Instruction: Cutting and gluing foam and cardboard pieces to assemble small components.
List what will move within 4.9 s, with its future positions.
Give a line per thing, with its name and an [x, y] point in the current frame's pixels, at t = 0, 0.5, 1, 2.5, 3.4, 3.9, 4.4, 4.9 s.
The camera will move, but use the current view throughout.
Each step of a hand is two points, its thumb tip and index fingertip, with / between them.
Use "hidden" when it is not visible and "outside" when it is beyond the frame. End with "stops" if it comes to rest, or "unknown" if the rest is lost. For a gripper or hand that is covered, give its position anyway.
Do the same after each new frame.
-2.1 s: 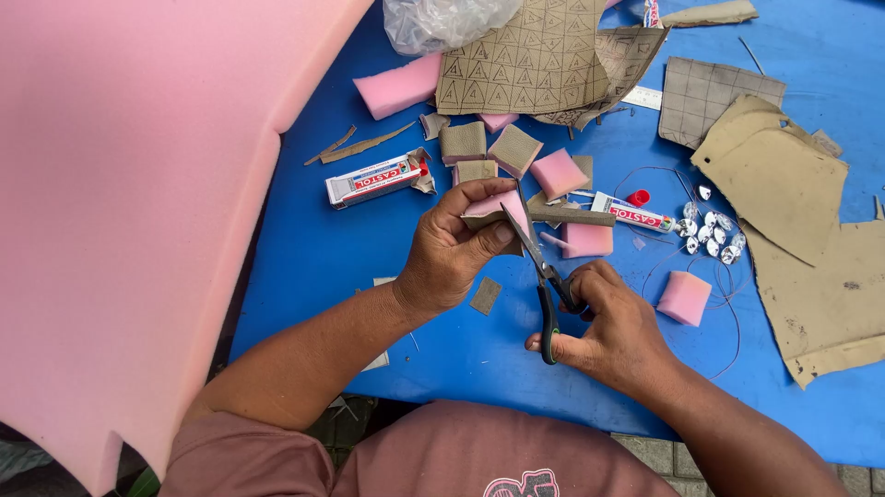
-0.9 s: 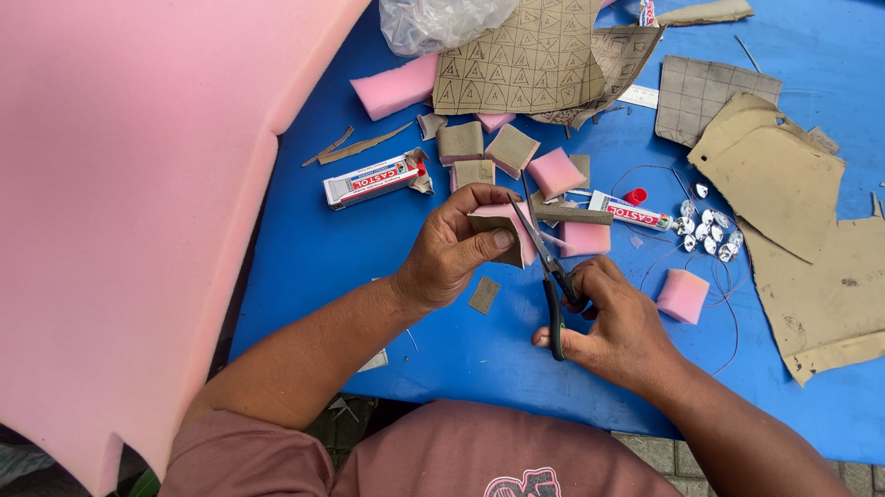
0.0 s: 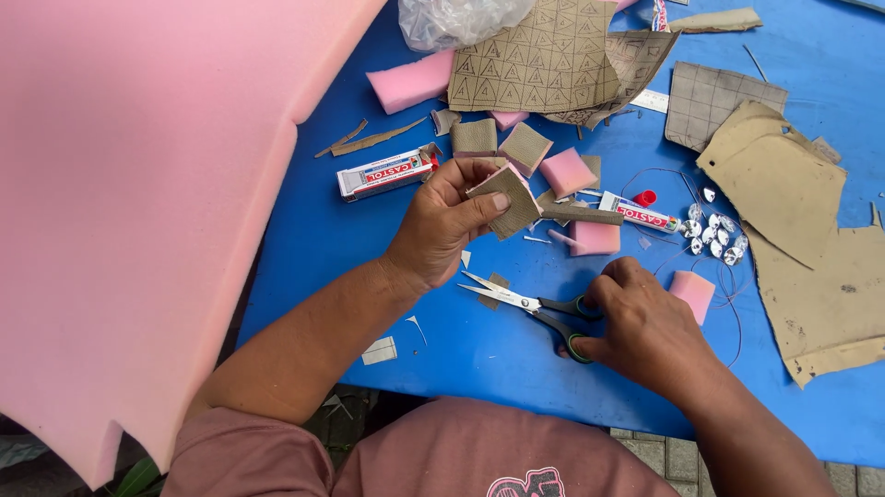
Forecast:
black and green scissors: [532, 305] [552, 311] stops
pink foam block: [503, 196] [547, 248] [539, 268] [533, 328] stops
cardboard square with a hole: [506, 203] [546, 257] [553, 267] [543, 225] [545, 224] [548, 221] [543, 217] [542, 213]
Castol glue tube: [640, 214] [640, 214] [640, 214] [725, 157] [610, 219] [607, 219] [606, 218] [597, 240]
left hand: [506, 196]/[499, 170] [543, 226]/[553, 214] [551, 240]/[560, 236] [532, 234]/[549, 209] [536, 239]/[548, 202] [536, 239]/[550, 200] [531, 233]/[544, 196] [529, 231]/[540, 195]
right hand: [568, 347]/[597, 307] [577, 294]/[588, 245] [552, 298]/[562, 266] [721, 184]/[719, 162] [575, 217]/[600, 203] [578, 214]/[600, 203] [580, 213]/[598, 202] [564, 234]/[584, 224]

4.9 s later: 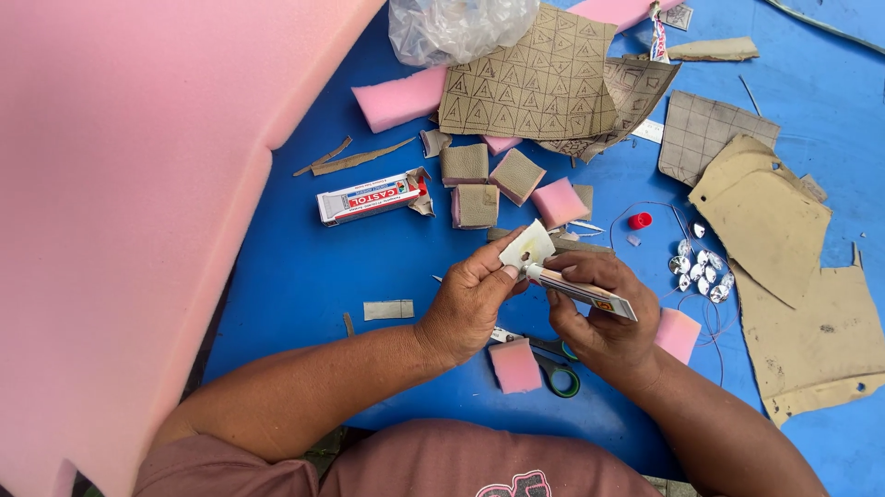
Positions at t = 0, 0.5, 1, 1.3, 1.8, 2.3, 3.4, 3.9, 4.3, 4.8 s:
pink foam block: [514, 366] [514, 366] [514, 366] [514, 366] [514, 366] [534, 325] [536, 309] [533, 314] [536, 313] [533, 327]
cardboard square with a hole: [528, 250] [530, 255] [526, 247] [564, 367] [549, 344] [591, 347] [544, 332] [542, 331] [541, 326] [535, 336]
Castol glue tube: [585, 293] [587, 286] [631, 264] [638, 272] stops
left hand: [514, 269]/[526, 229] [518, 274]/[534, 232] [507, 255]/[518, 244] [549, 340]/[562, 349] [523, 318]/[576, 295] [528, 344]/[531, 288] [520, 307]/[538, 286] [532, 304]/[542, 292] [538, 310]/[534, 290] [539, 301]/[541, 299]
right hand: [551, 280]/[571, 273] [555, 276]/[575, 269] [628, 288]/[645, 278] [597, 321]/[576, 321] [569, 356]/[577, 336] [601, 356]/[607, 328] [557, 339]/[558, 318] [555, 330]/[557, 318] [574, 318]/[574, 293] [553, 317]/[550, 307]

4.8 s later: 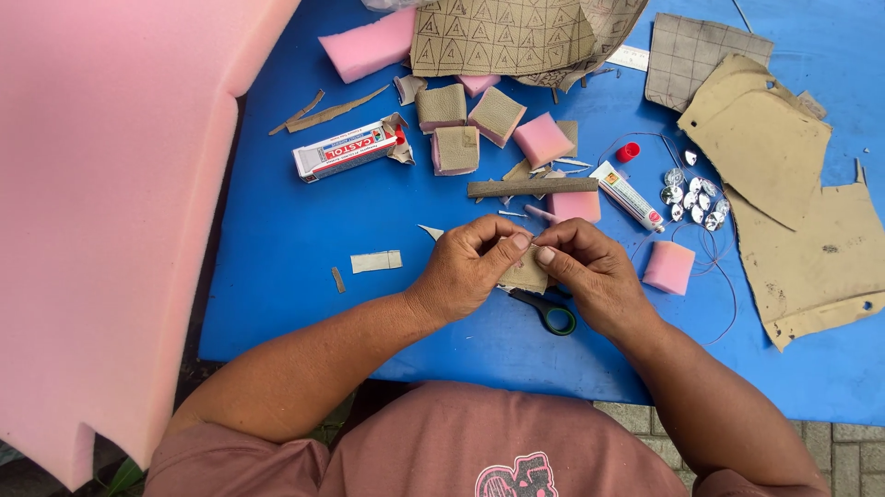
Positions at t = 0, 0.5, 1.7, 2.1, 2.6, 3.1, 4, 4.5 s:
black and green scissors: [528, 295] [528, 295] [528, 295] [528, 295] [528, 295] [522, 269] [527, 258] [523, 255]
pink foam block: [523, 264] [526, 253] [541, 246] [539, 252] [490, 224] [476, 217] [475, 223] [473, 224]
cardboard square with a hole: [524, 271] [528, 257] [543, 226] [520, 252] [488, 201] [466, 193] [461, 200] [459, 201]
left hand: [524, 234]/[528, 233] [519, 228]/[525, 225] [541, 276]/[531, 213] [544, 280]/[523, 237] [503, 236]/[504, 196] [487, 224]/[484, 191] [488, 231]/[484, 201] [486, 225]/[483, 200]
right hand: [541, 251]/[538, 242] [540, 259]/[538, 227] [550, 258]/[560, 218] [555, 253]/[547, 218] [554, 292]/[575, 276] [569, 301]/[581, 286] [528, 325]/[558, 301] [523, 318]/[558, 305]

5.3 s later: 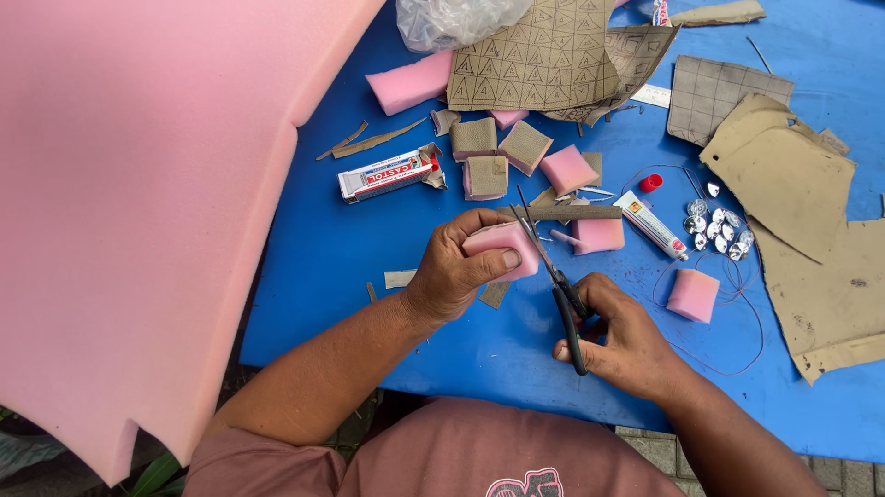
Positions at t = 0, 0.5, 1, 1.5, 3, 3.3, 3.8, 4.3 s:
black and green scissors: [555, 273] [569, 271] [595, 251] [589, 254] [548, 269] stops
pink foam block: [502, 251] [501, 225] [537, 253] [514, 232] [491, 221] [491, 221] [495, 223] [498, 226]
cardboard square with a hole: [492, 229] [497, 210] [542, 272] [521, 247] [496, 234] [497, 233] [501, 236] [502, 239]
left hand: [516, 255]/[512, 226] [521, 248]/[511, 201] [537, 261]/[530, 216] [541, 260]/[528, 218] [527, 237]/[510, 211] [527, 239]/[510, 213] [530, 243]/[518, 215] [533, 249]/[519, 219]
right hand: [553, 348]/[574, 322] [562, 329]/[571, 323] [563, 311]/[582, 286] [566, 317]/[581, 298] [541, 334]/[577, 320] stops

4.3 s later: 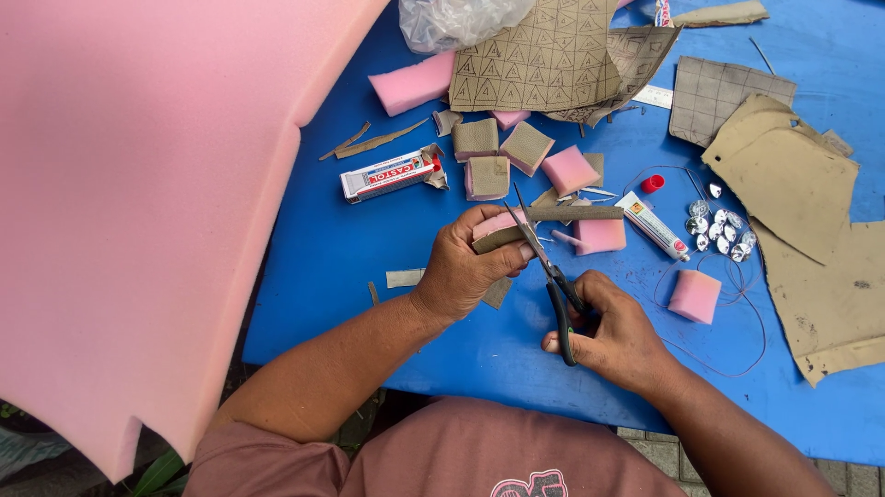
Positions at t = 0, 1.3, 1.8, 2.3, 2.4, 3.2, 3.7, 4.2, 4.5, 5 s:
black and green scissors: [549, 269] [547, 272] [547, 271] [546, 276] [546, 275] [576, 259] [560, 300] [570, 310] stops
pink foam block: [499, 226] [497, 235] [497, 236] [499, 240] [498, 240] [509, 243] [508, 218] [552, 255] [556, 269] [562, 262]
cardboard square with a hole: [503, 239] [508, 253] [508, 254] [509, 258] [509, 258] [515, 262] [511, 235] [558, 266] [559, 283] [566, 273]
left hand: [534, 248]/[520, 219] [525, 237]/[518, 231] [529, 237]/[524, 230] [527, 247]/[521, 235] [526, 249]/[521, 235] [536, 254]/[531, 238] [501, 236]/[512, 206] [554, 272]/[548, 245] [557, 270]/[554, 258] [565, 274]/[556, 255]
right hand: [543, 337]/[577, 317] [540, 335]/[576, 323] [539, 336]/[572, 325] [535, 343]/[571, 328] [537, 342]/[573, 327] [560, 320]/[577, 321] [599, 346]/[621, 304] [586, 279]/[592, 242] [567, 265]/[563, 253] [575, 271]/[568, 244]

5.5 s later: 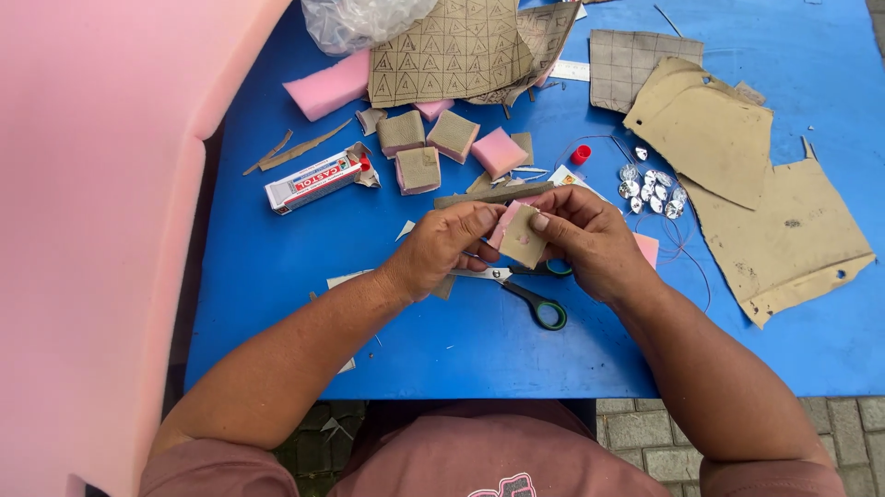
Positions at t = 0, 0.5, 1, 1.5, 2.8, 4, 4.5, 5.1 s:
pink foam block: [514, 231] [480, 200] [486, 259] [489, 254] [506, 256] [505, 246] [537, 208] [497, 225]
cardboard square with a hole: [524, 237] [490, 210] hidden hidden hidden hidden hidden hidden
small cardboard rectangle: [523, 145] [523, 145] [523, 145] [525, 143] hidden hidden [517, 252] [517, 252]
left hand: [491, 211]/[507, 214] [475, 226]/[474, 193] [482, 272]/[480, 258] [479, 246]/[478, 213] [482, 271]/[513, 238] [494, 250]/[500, 224] [464, 227]/[472, 221] [468, 268]/[473, 258]
right hand: [535, 217]/[534, 207] [528, 260]/[536, 230] [565, 186]/[562, 181] [525, 144]/[533, 139] [531, 275]/[517, 234] [507, 265]/[516, 229] [541, 209]/[550, 185] [586, 176]/[586, 158]

